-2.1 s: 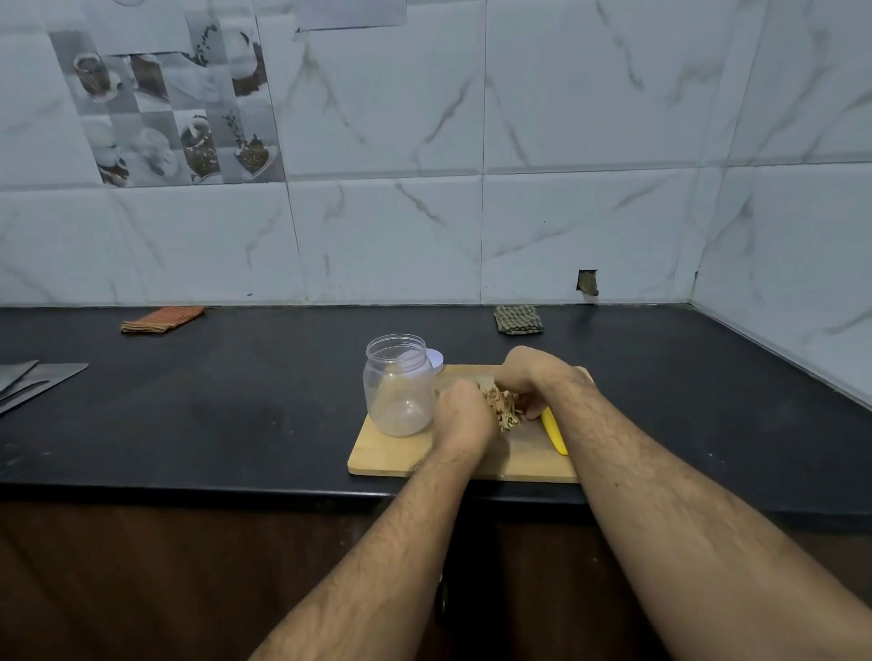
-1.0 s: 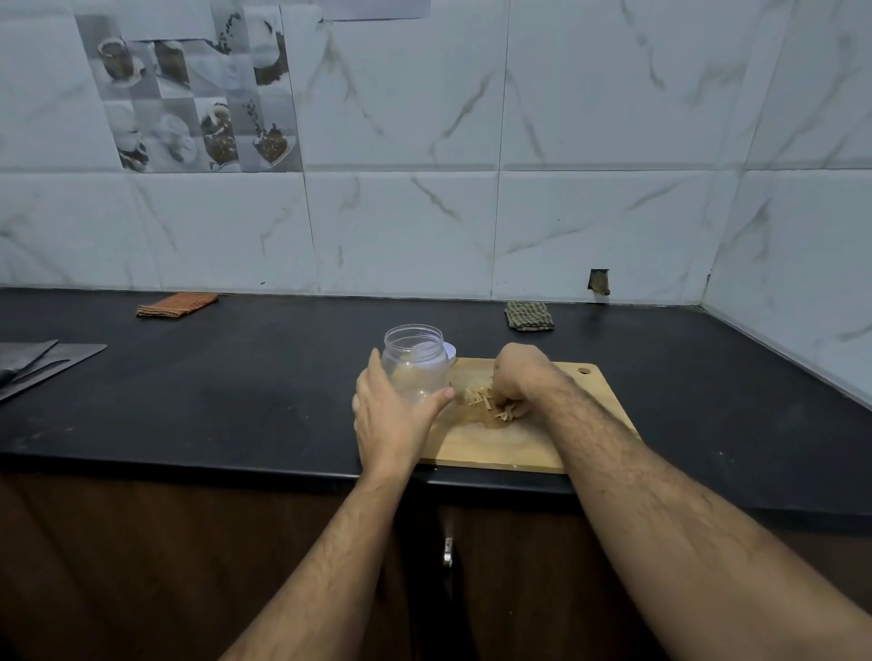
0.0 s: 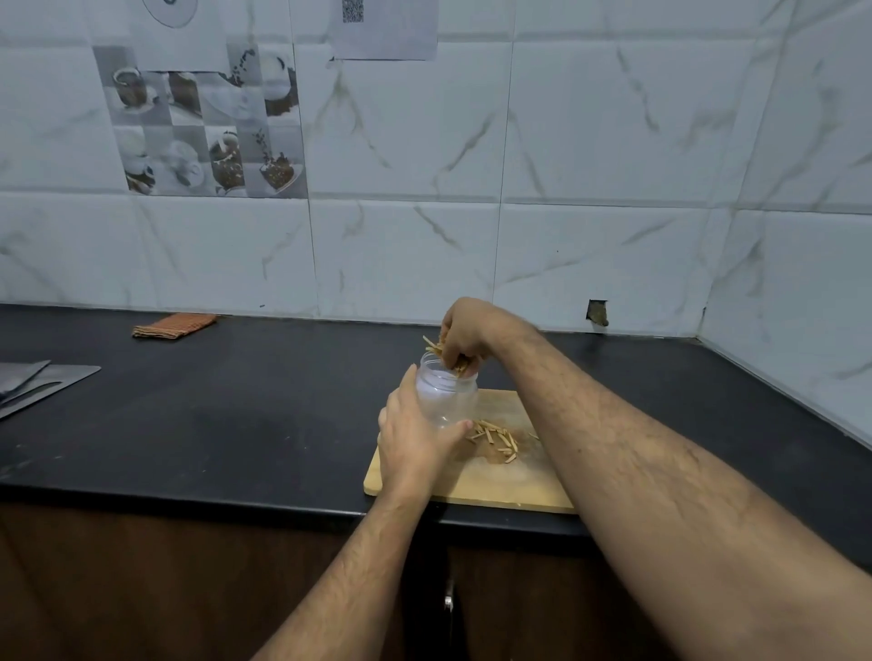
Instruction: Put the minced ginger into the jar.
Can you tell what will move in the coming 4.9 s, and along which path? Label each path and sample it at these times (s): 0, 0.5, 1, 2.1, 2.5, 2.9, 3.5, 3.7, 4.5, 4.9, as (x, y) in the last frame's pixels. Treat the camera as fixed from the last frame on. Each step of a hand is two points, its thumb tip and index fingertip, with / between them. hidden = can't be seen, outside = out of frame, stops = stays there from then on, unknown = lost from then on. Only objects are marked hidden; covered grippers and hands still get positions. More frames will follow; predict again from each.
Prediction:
clear plastic jar: (447, 397) (442, 393) (437, 390) (404, 379) (432, 389) (438, 393) (438, 393) (438, 394) (450, 394) (450, 393)
minced ginger strips: (451, 357) (455, 357) (448, 352) (488, 422) (501, 445) (498, 447) (504, 451) (504, 452) (466, 339) (451, 413)
left hand: (471, 418)/(409, 363) (465, 417)/(404, 361) (462, 413)/(399, 357) (434, 393)/(371, 356) (460, 402)/(400, 362) (466, 410)/(405, 365) (463, 411)/(403, 366) (463, 412)/(402, 366) (471, 416)/(412, 357) (470, 416)/(411, 357)
right hand: (450, 363)/(447, 358) (448, 341)/(439, 340) (443, 322)/(433, 325) (456, 427)/(467, 437) (537, 412)/(525, 422) (508, 415)/(506, 423) (508, 434)/(503, 437) (506, 439)/(502, 440) (486, 346)/(476, 342) (466, 337)/(456, 343)

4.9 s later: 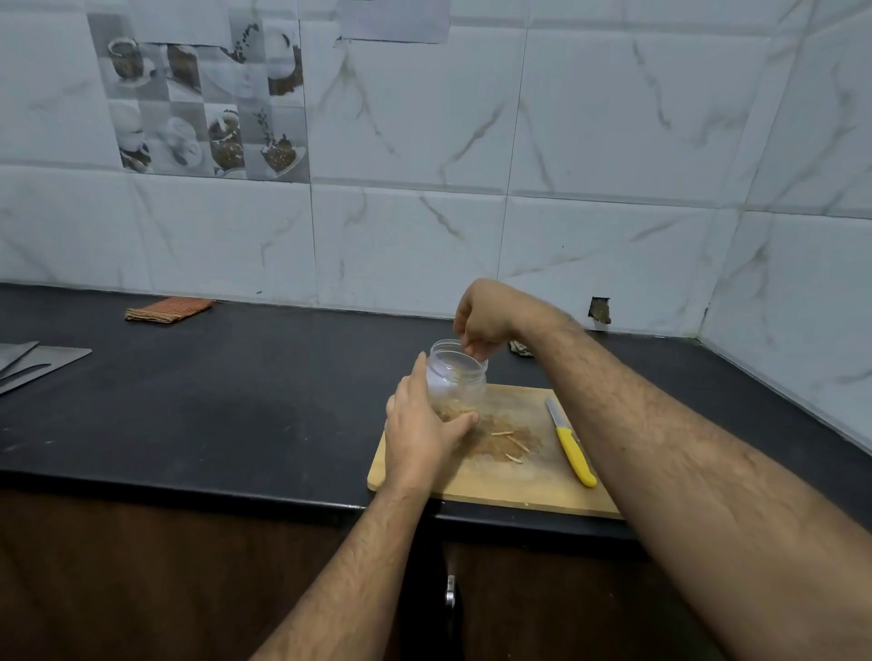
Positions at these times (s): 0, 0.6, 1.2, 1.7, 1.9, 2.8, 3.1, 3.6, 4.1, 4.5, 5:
clear plastic jar: (456, 387) (446, 386) (446, 387) (447, 388) (446, 387) (446, 388) (427, 381) (404, 368) (411, 369) (452, 381) (456, 385)
pale lavender jar lid: (443, 379) (443, 379) (443, 379) (443, 379) (443, 379) (443, 379) (443, 379) (444, 375) (461, 367) (500, 331) (466, 343)
minced ginger strips: (456, 408) (447, 409) (447, 412) (448, 413) (447, 411) (445, 409) (427, 401) (406, 388) (414, 390) (452, 404) (455, 405)
left hand: (476, 411)/(417, 349) (471, 408)/(407, 354) (470, 408)/(407, 355) (471, 410)/(408, 356) (472, 409)/(408, 355) (470, 409)/(407, 356) (458, 399)/(396, 350) (433, 385)/(382, 345) (438, 388)/(384, 346) (477, 401)/(419, 351) (482, 405)/(426, 352)
right hand: (475, 330)/(463, 336) (519, 415)/(500, 421) (514, 460)/(516, 449) (515, 455)/(519, 452) (511, 440)/(520, 439) (485, 331)/(480, 335) (515, 352)/(508, 361) (469, 386)/(451, 371) (483, 367)/(478, 369) (506, 288)/(510, 328) (477, 330)/(486, 345)

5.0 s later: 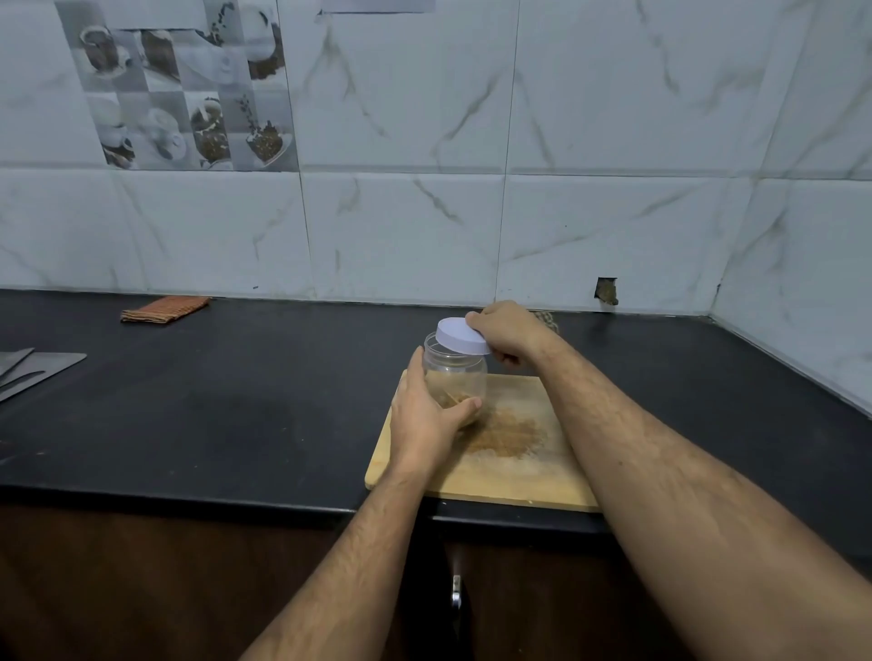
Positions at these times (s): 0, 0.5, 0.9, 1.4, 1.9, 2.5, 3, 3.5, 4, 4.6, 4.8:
left hand: (483, 399)/(423, 345) (480, 404)/(427, 350) (481, 410)/(435, 363) stops
right hand: (476, 321)/(485, 336) (440, 359)/(440, 312) (446, 371)/(430, 330) (448, 366)/(452, 335) (441, 366)/(452, 335) (443, 368)/(465, 342) (450, 362)/(451, 302) (451, 372)/(457, 304) (434, 374)/(448, 308) (446, 369)/(450, 317) (444, 365)/(451, 320)

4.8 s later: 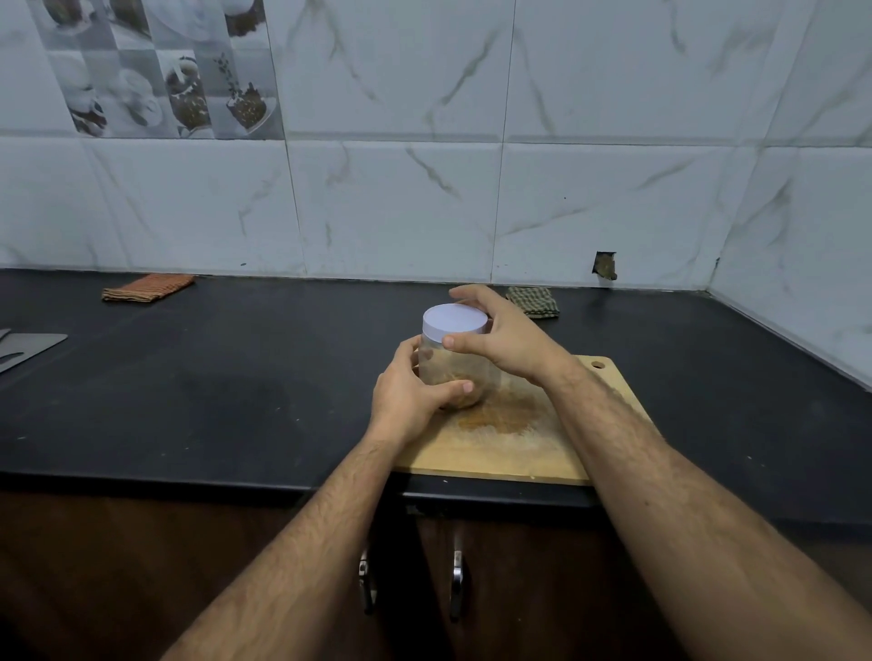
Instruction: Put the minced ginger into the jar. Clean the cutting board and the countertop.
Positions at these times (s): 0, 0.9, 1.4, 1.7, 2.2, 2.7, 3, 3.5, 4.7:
clear plastic jar: (454, 363) (458, 362) (471, 314) stops
pale lavender jar lid: (454, 320) (460, 319) (472, 275) stops
minced ginger strips: (458, 387) (457, 389) (471, 337) (473, 330) stops
wooden cutting board: (512, 416) (512, 416) (512, 416) (512, 416) (512, 416) (510, 413) (510, 412) (514, 415) (540, 423)
yellow-handled knife: (573, 403) (573, 403) (573, 403) (573, 403) (573, 403) (573, 403) (593, 401) (634, 403) (721, 436)
ginger peel scraps: hidden (605, 401) (605, 401) (605, 401) (605, 401) (605, 401) hidden hidden (629, 402)
left hand: (472, 383)/(429, 338) (440, 375)/(431, 337) (456, 323)/(447, 292) (459, 319)/(448, 292) (454, 323)/(430, 295) (455, 356)/(449, 343) (423, 354)/(414, 346) (415, 379)/(391, 384) (413, 387)/(399, 393)
right hand: (443, 341)/(449, 295) (480, 385)/(482, 345) (492, 331)/(492, 297) (491, 329)/(490, 299) (492, 325)/(506, 290) (563, 357)/(563, 357) (580, 402)/(582, 403) (610, 392)/(621, 403) (683, 430)/(682, 438)

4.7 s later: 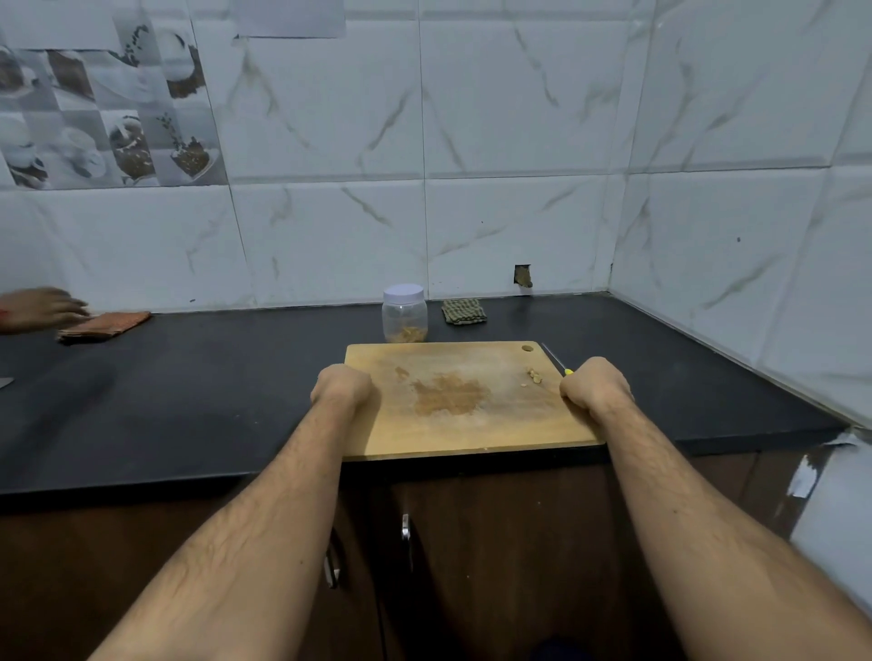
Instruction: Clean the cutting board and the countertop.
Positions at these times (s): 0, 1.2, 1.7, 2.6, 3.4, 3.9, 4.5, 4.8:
wooden cutting board: (461, 395) (769, 521) outside outside outside outside outside outside
yellow-handled knife: (568, 372) outside outside outside outside outside outside outside
ginger peel scraps: (535, 376) hidden outside outside outside outside outside outside
left hand: (357, 382)/(346, 391) (587, 453)/(583, 464) (597, 586)/(597, 598) (557, 641)/(559, 654) (527, 619)/(518, 630) (523, 629)/(513, 643) (524, 660)/outside outside
right hand: (573, 390)/(572, 396) (808, 491)/(806, 492) (813, 653)/(804, 646) outside outside outside outside outside

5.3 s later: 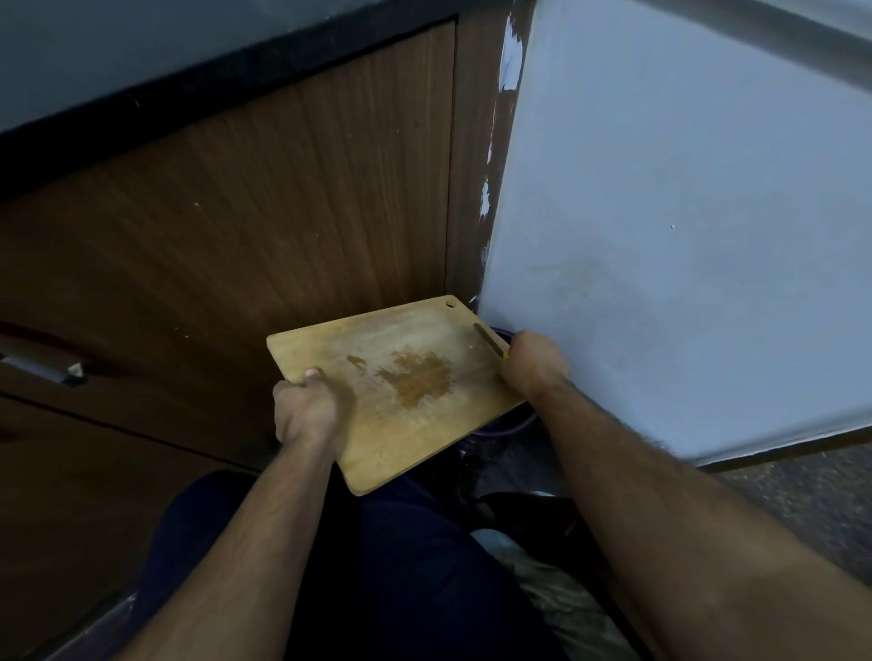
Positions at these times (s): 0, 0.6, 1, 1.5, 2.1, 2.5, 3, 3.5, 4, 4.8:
wooden cutting board: (406, 382) (410, 377) (410, 374) (411, 375) (417, 369) (410, 353) (397, 298) (98, 127) outside outside
yellow-handled knife: (499, 350) (499, 364) (528, 357) (520, 347) (532, 326) (535, 299) (572, 233) outside outside outside
left hand: (306, 367)/(300, 384) (313, 363)/(302, 380) (312, 362)/(299, 379) (312, 362)/(302, 378) (303, 355)/(298, 369) (274, 336)/(278, 348) (150, 268)/(168, 278) outside outside outside
right hand: (515, 354)/(514, 354) (516, 373)/(513, 372) (542, 361)/(542, 358) (538, 351)/(538, 347) (532, 336)/(542, 336) (505, 308)/(534, 310) (519, 246)/(558, 252) (340, 1)/(437, 23) outside outside

